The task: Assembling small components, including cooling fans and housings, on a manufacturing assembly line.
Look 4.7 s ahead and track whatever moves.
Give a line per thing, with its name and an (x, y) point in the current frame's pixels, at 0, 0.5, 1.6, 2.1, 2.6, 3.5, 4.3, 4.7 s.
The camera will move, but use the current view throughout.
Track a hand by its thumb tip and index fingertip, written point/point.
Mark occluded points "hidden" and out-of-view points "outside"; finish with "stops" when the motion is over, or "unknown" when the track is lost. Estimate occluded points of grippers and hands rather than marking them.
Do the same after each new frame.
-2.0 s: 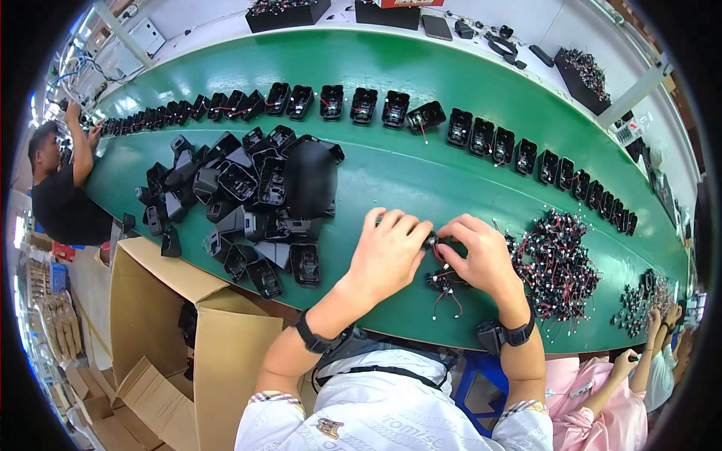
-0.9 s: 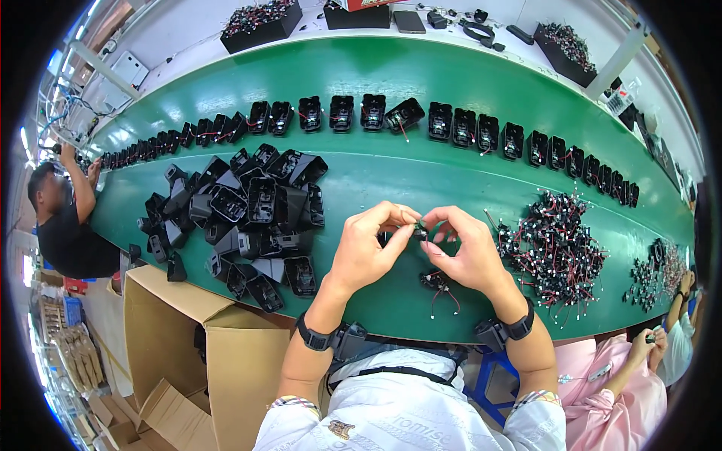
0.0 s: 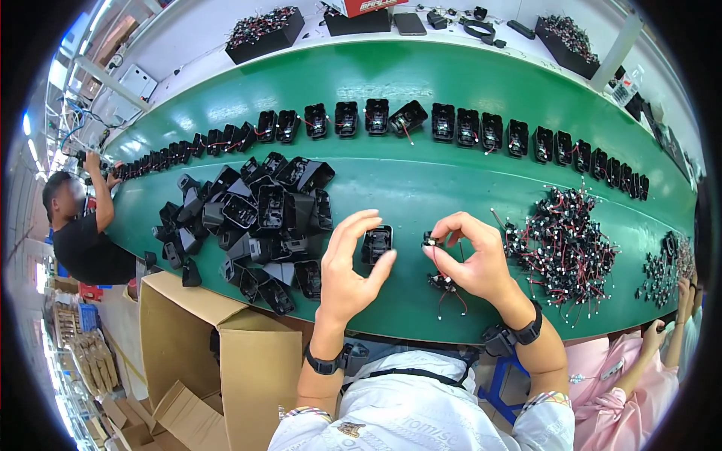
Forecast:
black plastic housing: (378, 244) (387, 256) (383, 284) (390, 290) (562, 180) (656, 199) (650, 191) (650, 191)
small black component with red wire: (430, 239) (421, 246) (395, 292) (393, 296) hidden hidden hidden hidden
left hand: (391, 256)/(376, 218) (407, 273)/(386, 224) (377, 293)/(401, 248) (375, 302)/(393, 250) (389, 279)/(390, 246) (386, 291)/(393, 262) (390, 286)/(398, 261) (379, 284)/(388, 264)
right hand: (433, 247)/(436, 236) (427, 251)/(427, 243) (406, 296)/(408, 286) (405, 327)/(397, 299) (545, 215)/(549, 185) (650, 215)/(656, 185) (651, 212)/(659, 179) (570, 185)/(572, 167)

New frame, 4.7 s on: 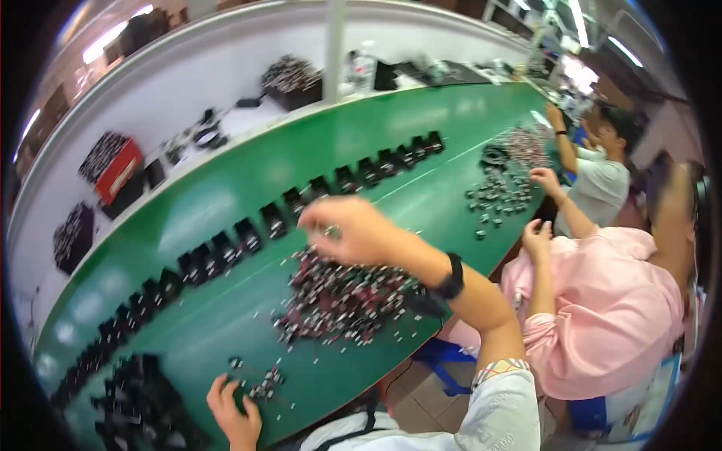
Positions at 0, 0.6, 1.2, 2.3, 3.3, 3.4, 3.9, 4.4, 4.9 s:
black plastic housing: (194, 423) (194, 423) (229, 408) (266, 411) (267, 411) (268, 412) (269, 408) stops
black plastic housing: hidden (186, 444) (201, 416) stops
dark grey wedge-shaped housing: (170, 428) (170, 428) (200, 402) (205, 393) stops
small black component with red wire: hidden hidden (281, 378) (318, 369) (316, 374) (314, 376) (295, 402) (281, 405) (280, 413)
left hand: (242, 402)/(235, 386) (204, 443)/(188, 440) (233, 416)/(219, 410) (301, 422)/(246, 390) (293, 417)/(251, 393) (293, 417)/(251, 393) (296, 414)/(250, 389) stops
right hand: (315, 239)/(305, 223) (293, 386)/(278, 378) (290, 381)/(282, 368) (320, 363)/(312, 351) (322, 377)/(315, 369) (320, 379)/(314, 371) (297, 402)/(293, 397) (290, 406)/(283, 407) (289, 411)/(281, 414)

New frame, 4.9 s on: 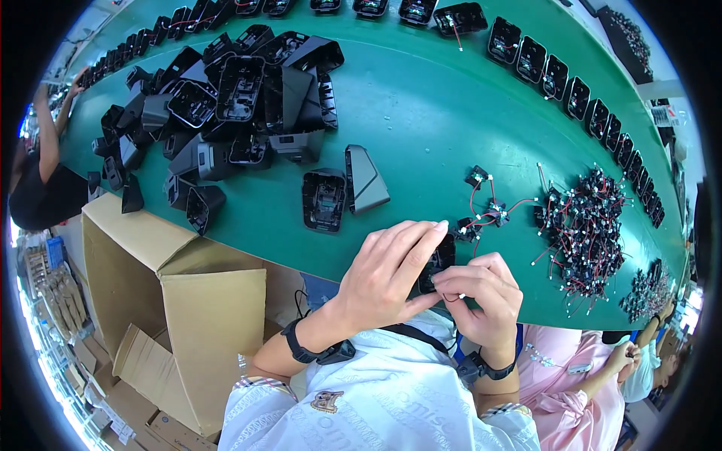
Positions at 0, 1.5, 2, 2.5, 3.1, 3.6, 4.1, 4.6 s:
black plastic housing: (437, 263) (439, 263) (438, 262) (438, 260) (442, 260) (443, 259) (447, 260) (477, 294)
small black component with red wire: (437, 282) (436, 280) (436, 280) (437, 277) (442, 275) (443, 271) (442, 262) hidden
left hand: (438, 291)/(443, 223) (435, 291)/(449, 227) (436, 289)/(452, 228) (436, 287)/(451, 226) (431, 287)/(448, 219) (430, 284)/(446, 219) (432, 284)/(444, 224) (470, 286)/(485, 244)
right hand: (445, 286)/(444, 288) (453, 294)/(447, 286) (452, 290)/(447, 281) (447, 285)/(448, 271) (455, 286)/(453, 274) (455, 281)/(453, 272) (450, 287)/(449, 261) (465, 298)/(481, 267)

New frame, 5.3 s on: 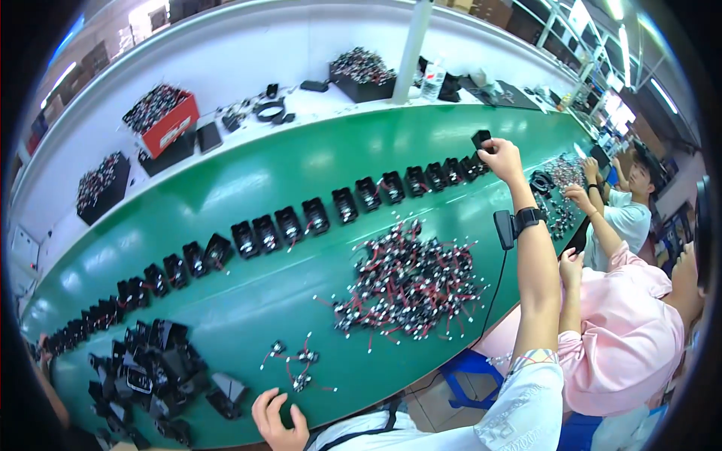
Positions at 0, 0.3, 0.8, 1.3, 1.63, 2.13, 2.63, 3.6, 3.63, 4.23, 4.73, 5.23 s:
black plastic housing: (482, 141) (520, 159) (507, 157) stops
black plastic housing: (222, 403) (222, 403) (222, 403) (222, 403) (222, 403) (218, 402) (236, 391) (307, 393) (307, 392) (308, 403) (291, 405) (300, 397)
small black component with red wire: (301, 382) (301, 382) (301, 382) (301, 382) (301, 382) (298, 378) (310, 371) (316, 361) (315, 361) (305, 370) (301, 372) (302, 380)
left hand: (293, 410)/(283, 399) (289, 405)/(277, 394) (284, 408)/(274, 397) (286, 403)/(277, 392) (294, 404)/(287, 393) (247, 414)/(233, 409) (254, 394)/(227, 384) (333, 393)/(300, 372) (333, 393)/(300, 372) (342, 406)/(303, 372) (317, 406)/(291, 367) (325, 401)/(305, 374)
right hand: (481, 153)/(485, 147) (518, 170)/(520, 166) (508, 168)/(513, 162) (510, 164)/(521, 151) (461, 173)/(457, 164) (314, 389)/(297, 372) (307, 374)/(302, 364) (314, 359)/(304, 347) (313, 359)/(304, 347) (309, 364)/(294, 350) (305, 366)/(286, 355) (305, 378)/(290, 364)

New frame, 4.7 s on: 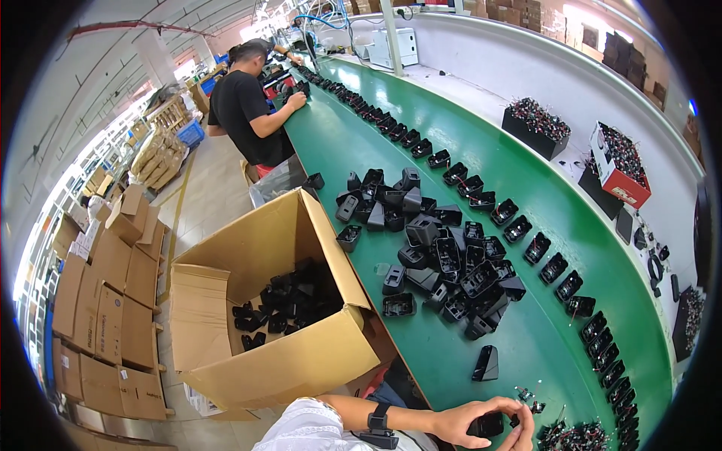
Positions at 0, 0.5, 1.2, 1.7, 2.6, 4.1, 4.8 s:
black plastic housing: (487, 424) (486, 424) (485, 418) (482, 420) (482, 427) (493, 426) (467, 437)
small black component with red wire: (514, 421) (507, 423) (512, 413) (521, 409) hidden (507, 441) (489, 435)
left hand: (492, 445)/(518, 412) (484, 444)/(504, 420) (487, 437)/(501, 417) (480, 440)/(510, 412) (478, 444)/(498, 428) (492, 424)/(509, 412) (490, 419)/(484, 441)
right hand: (520, 422)/(523, 402) (505, 423)/(518, 409) (512, 423)/(518, 416) (505, 418)/(528, 403) (502, 429)/(508, 403) (507, 442)/(513, 440) (487, 437)/(495, 436)

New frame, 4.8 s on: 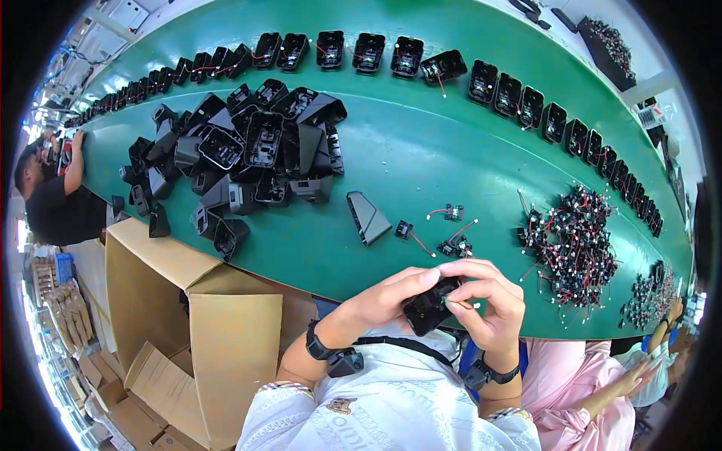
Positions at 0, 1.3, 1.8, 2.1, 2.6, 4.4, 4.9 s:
black plastic housing: (430, 306) (434, 284) (434, 290) (432, 287) (435, 285) (640, 234) (631, 249)
small black component with red wire: (447, 300) (435, 301) (432, 307) (434, 303) (438, 304) hidden hidden
left hand: (433, 277)/(457, 292) (425, 278)/(442, 269) (428, 286)/(438, 275) (428, 281)/(440, 273) (441, 282)/(445, 267) (417, 280)/(421, 258) (401, 278)/(404, 268)
right hand: (448, 301)/(456, 295) (441, 301)/(449, 296) (438, 308)/(442, 300) (443, 306)/(449, 298) (452, 306)/(456, 305) (619, 247)/(647, 222) (623, 259)/(640, 238)

